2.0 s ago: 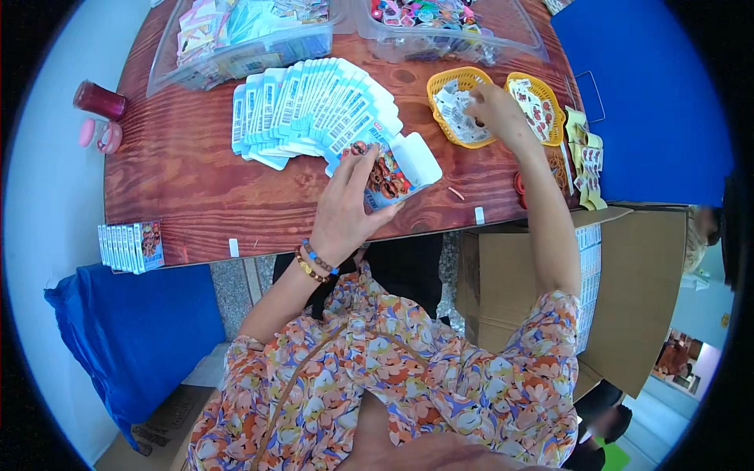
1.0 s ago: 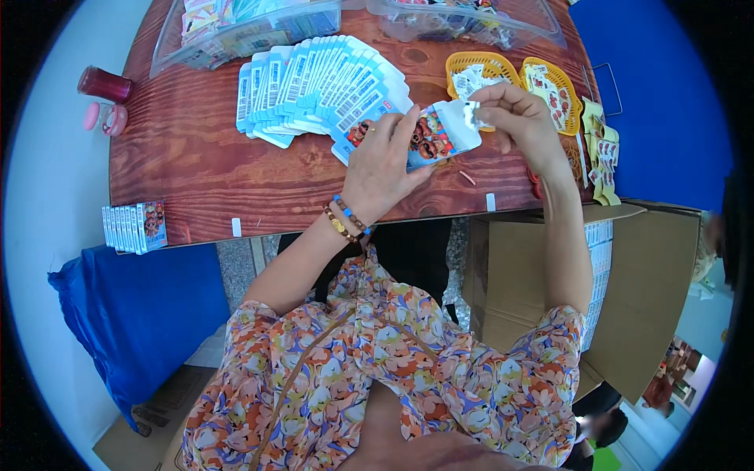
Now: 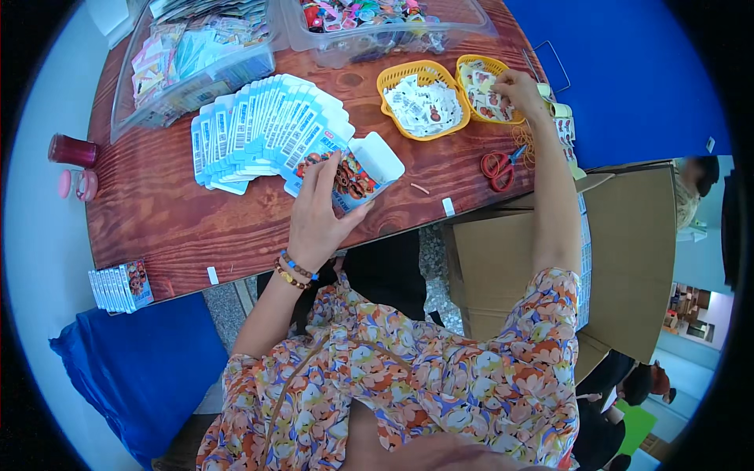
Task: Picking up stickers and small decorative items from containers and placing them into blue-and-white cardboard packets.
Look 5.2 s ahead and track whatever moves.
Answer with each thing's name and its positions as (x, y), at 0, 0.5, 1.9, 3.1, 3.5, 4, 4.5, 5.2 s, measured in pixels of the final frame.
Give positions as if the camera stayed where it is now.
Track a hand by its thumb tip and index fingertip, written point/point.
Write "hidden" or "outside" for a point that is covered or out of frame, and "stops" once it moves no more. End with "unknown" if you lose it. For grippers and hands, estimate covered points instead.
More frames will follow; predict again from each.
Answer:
blue-and-white cartoon packet: (362, 173) (354, 169) (313, 225) (310, 242) (311, 244) (314, 238) (309, 238) (140, 278)
yellow-backed sticker: (496, 89) (410, 128) hidden hidden hidden hidden hidden hidden
left hand: (366, 204)/(337, 152) (366, 196)/(334, 147) (323, 210)/(315, 186) (321, 223)/(307, 198) (322, 223)/(298, 193) (320, 217)/(316, 191) (320, 219)/(307, 192) (150, 270)/(138, 252)
right hand: (492, 90)/(497, 91) (424, 119)/(423, 116) (356, 201)/(340, 181) (347, 211)/(332, 201) (349, 210)/(334, 200) (353, 220)/(337, 197) (350, 216)/(333, 198) (321, 209)/(301, 194)

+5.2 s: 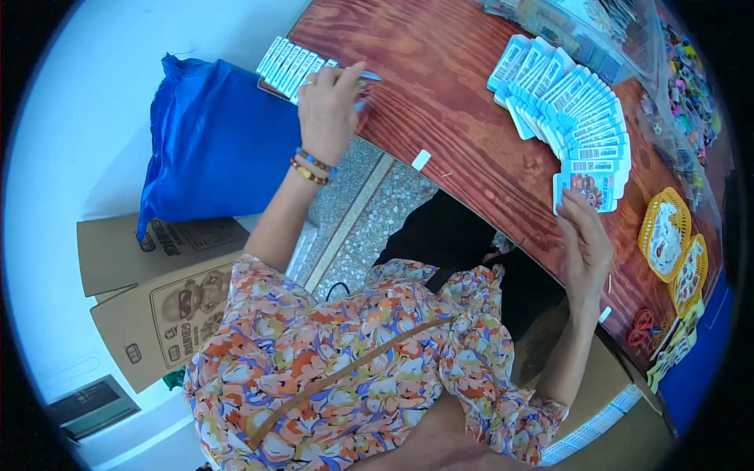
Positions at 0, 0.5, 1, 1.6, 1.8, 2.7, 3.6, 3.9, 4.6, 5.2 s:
blue-and-white cartoon packet: (359, 89) (349, 88) (337, 94) stops
blue-and-white cartoon packet: (587, 191) (578, 193) (572, 200) (577, 206) (576, 203) (570, 196) (565, 231) (562, 232) (550, 245) (549, 242)
left hand: (362, 92)/(367, 67) (362, 88)/(356, 54) (546, 204)/(548, 172) (560, 226)/(592, 166) (556, 218)/(587, 157) (570, 199)/(569, 164) (546, 225)/(572, 177) (538, 224)/(570, 186) (537, 239)/(563, 201) (537, 234)/(561, 185)
right hand: (562, 223)/(564, 196) (562, 214)/(598, 182) (587, 202)/(605, 192) (593, 199)/(596, 202) (587, 201)/(589, 203) (608, 212)/(621, 193) (585, 233)/(590, 220) (580, 232)/(586, 219) (585, 229)/(577, 222) (581, 237)/(579, 212)

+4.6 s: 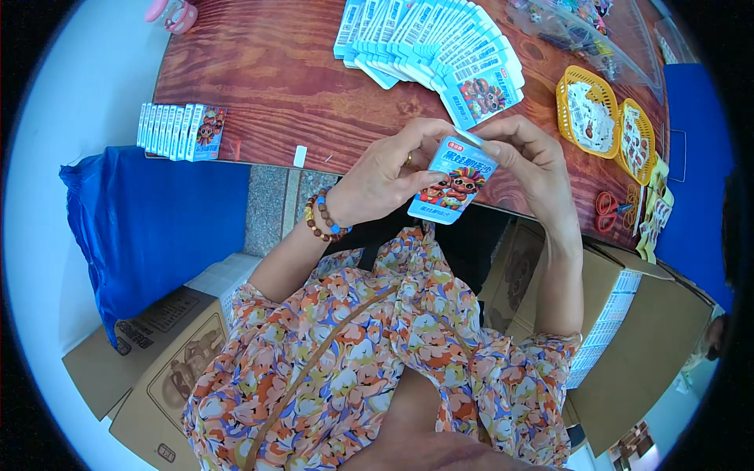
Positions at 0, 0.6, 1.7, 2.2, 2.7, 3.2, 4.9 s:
blue-and-white cartoon packet: (454, 179) (453, 176) (495, 139) (383, 77) (366, 74) (407, 45) (501, 107)
left hand: (442, 178)/(452, 129) (442, 174)/(444, 115) (455, 151)/(419, 72) (409, 107)/(371, 49) (393, 100)/(347, 49) (421, 75)/(378, 18) (492, 141)/(491, 65)
right hand: (488, 145)/(478, 142) (489, 155)/(475, 131) (517, 118)/(501, 104) outside outside outside (596, 10)/(596, 13)

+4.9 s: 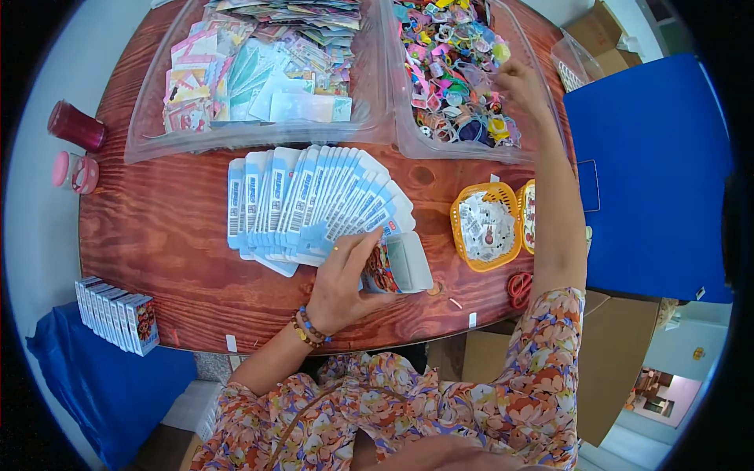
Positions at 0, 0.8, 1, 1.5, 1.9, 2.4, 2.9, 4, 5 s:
blue-and-white cartoon packet: (396, 265) (393, 266) (394, 265) (387, 256) (381, 251) (372, 272) (387, 292) (413, 302) (420, 277)
pink and clear plastic trinket: hidden hidden (449, 85) (472, 77) (403, 225) hidden hidden hidden hidden
small white sticker with red figure: hidden hidden hidden hidden hidden hidden (493, 237) (485, 227) (440, 278)
left hand: (394, 293)/(380, 227) (392, 297)/(377, 227) (391, 296)/(377, 226) (401, 288)/(371, 226) (392, 280)/(355, 225) (378, 295)/(346, 249) (397, 317)/(372, 266) (414, 328)/(403, 274) (419, 299)/(409, 253)
right hand: (491, 80)/(492, 82) (462, 75)/(456, 78) (449, 87)/(443, 79) (472, 72)/(466, 75) (402, 213)/(395, 214) (395, 267)/(394, 256) (503, 213)/(503, 209) (490, 223)/(496, 216) (454, 267)/(452, 254)

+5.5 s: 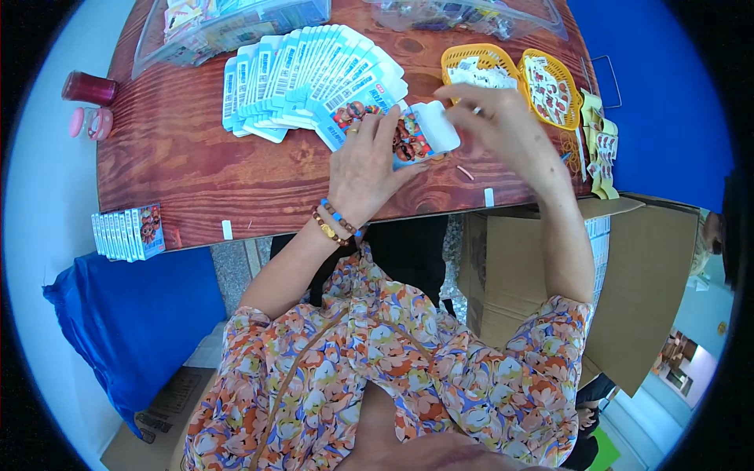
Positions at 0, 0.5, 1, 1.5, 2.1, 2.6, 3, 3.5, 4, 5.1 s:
blue-and-white cartoon packet: (416, 135) (408, 142) (406, 145) (417, 139) (412, 143) (415, 141) (391, 138) (388, 146) (395, 167) (379, 206)
small white sticker: hidden hidden hidden hidden (500, 88) (429, 121) hidden hidden hidden hidden
left hand: (421, 164)/(398, 109) (412, 175)/(385, 115) (411, 179)/(384, 116) (422, 170)/(397, 111) (418, 174)/(393, 115) (423, 164)/(397, 108) (411, 158)/(376, 107) (409, 163)/(370, 113) (368, 159)/(353, 122) (381, 198)/(366, 157)
right hand: (453, 114)/(440, 99) (487, 83)/(491, 83) (477, 74)/(476, 57) (497, 84)/(498, 85) (500, 89)/(503, 85) (432, 127)/(432, 118) (415, 139)/(404, 128) (406, 144)/(410, 107) (409, 154)/(407, 136) (416, 173)/(400, 161)

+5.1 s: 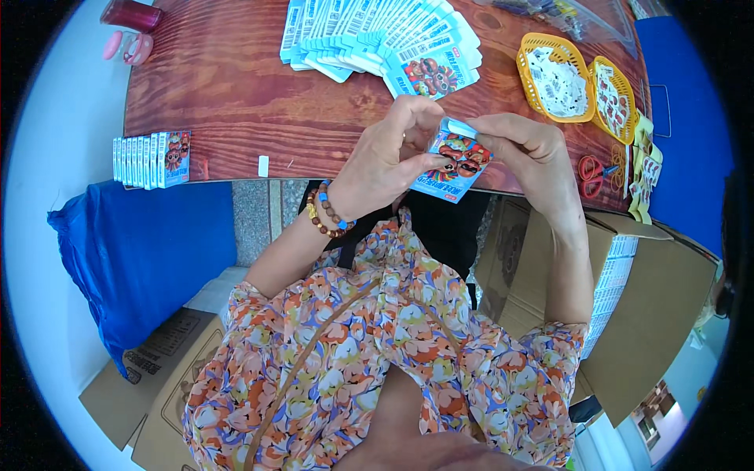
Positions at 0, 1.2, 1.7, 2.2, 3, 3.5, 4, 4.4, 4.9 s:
blue-and-white cartoon packet: (451, 162) (436, 144) (267, 123) (187, 144) (181, 151) stops
blue-and-white cartoon packet: (432, 75) (432, 75) (432, 75) (434, 76) (433, 77) (446, 73) (446, 91) (446, 84) (442, 77)
left hand: (443, 159)/(437, 113) (419, 155)/(427, 90) (292, 124)/(288, 88) (186, 140)/(175, 112) (424, 93)/(405, 49) (441, 102)/(416, 34) (447, 133)/(430, 43) (440, 132)/(421, 69) (461, 114)/(416, 55)
right hand: (485, 141)/(472, 125) (477, 159)/(462, 108) (456, 129)/(442, 103) (453, 75)/(461, 38) (453, 72)/(469, 29) (482, 57)/(480, 32) (454, 75)/(449, 41) (455, 75)/(446, 57) (454, 92)/(471, 57)

